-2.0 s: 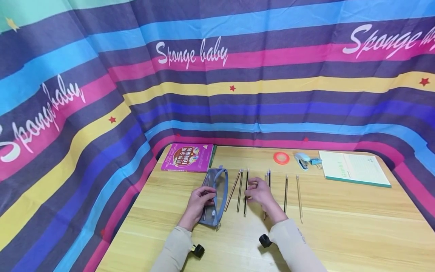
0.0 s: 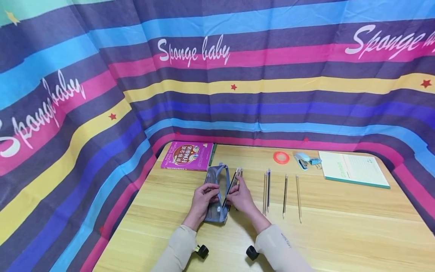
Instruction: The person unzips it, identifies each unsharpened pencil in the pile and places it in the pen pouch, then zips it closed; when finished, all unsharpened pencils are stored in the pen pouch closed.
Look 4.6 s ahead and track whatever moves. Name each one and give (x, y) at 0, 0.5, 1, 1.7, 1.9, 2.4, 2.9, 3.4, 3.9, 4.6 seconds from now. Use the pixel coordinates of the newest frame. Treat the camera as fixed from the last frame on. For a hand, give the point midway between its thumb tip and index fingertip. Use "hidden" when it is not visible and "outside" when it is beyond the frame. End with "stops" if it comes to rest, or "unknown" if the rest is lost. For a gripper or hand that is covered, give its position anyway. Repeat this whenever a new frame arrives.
right hand: (230, 188) (225, 191) (223, 194) (224, 194) (227, 191) (243, 185) (238, 188) (238, 190) (240, 191) (241, 194)

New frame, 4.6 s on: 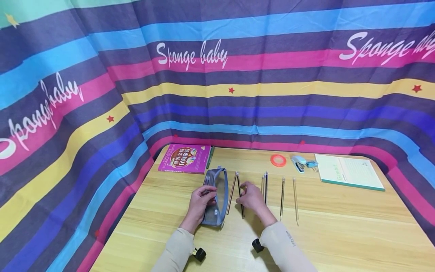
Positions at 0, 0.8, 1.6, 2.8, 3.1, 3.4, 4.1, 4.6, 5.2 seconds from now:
black striped pencil: (241, 196) (241, 194) (233, 190) (224, 191) (222, 192) (221, 193) (221, 196) hidden hidden
right hand: (238, 196) (239, 194) (231, 190) (220, 201) (219, 202) (219, 202) (218, 204) (218, 204) (230, 189)

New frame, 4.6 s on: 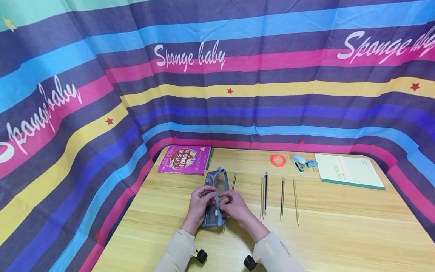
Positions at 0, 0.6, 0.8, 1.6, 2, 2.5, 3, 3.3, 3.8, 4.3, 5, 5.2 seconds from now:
red striped pencil: (233, 187) (233, 187) (233, 187) (230, 193) (231, 194) (232, 196) (234, 195) (234, 194) (234, 192) (231, 189) (228, 189) (227, 190)
right hand: (217, 205) (229, 190) (232, 188) (231, 191) (232, 192) (231, 195) (233, 193) (235, 190) (234, 187) (231, 188) (228, 191) (226, 193)

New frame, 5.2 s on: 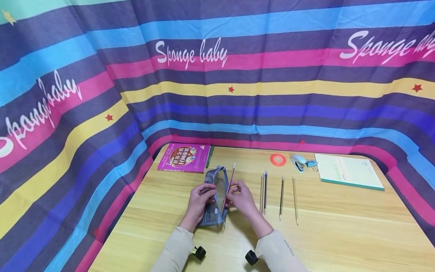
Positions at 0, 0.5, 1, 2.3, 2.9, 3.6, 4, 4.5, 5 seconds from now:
red striped pencil: (228, 189) (226, 189) (222, 190) (221, 194) hidden hidden hidden hidden hidden
right hand: (226, 192) (223, 197) (219, 199) (219, 201) (221, 203) (221, 202) (221, 202) (221, 201) (224, 199)

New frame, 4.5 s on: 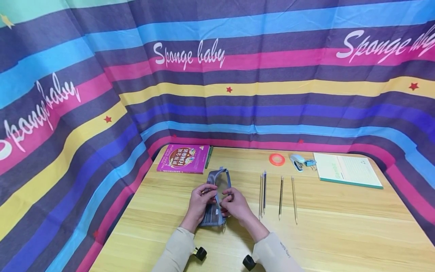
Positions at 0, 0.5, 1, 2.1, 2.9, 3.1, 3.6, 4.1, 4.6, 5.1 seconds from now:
gray mesh pen pouch: (217, 198) (217, 198) (217, 198) (217, 199) (222, 196) (223, 195) (225, 193) (226, 192) stops
left hand: (215, 191) (216, 191) (216, 191) (221, 195) (220, 209) (220, 217) (220, 216) (220, 216) (220, 214) (216, 210)
right hand: (220, 201) (224, 199) (229, 197) (227, 198) (230, 195) (231, 193) (234, 191) stops

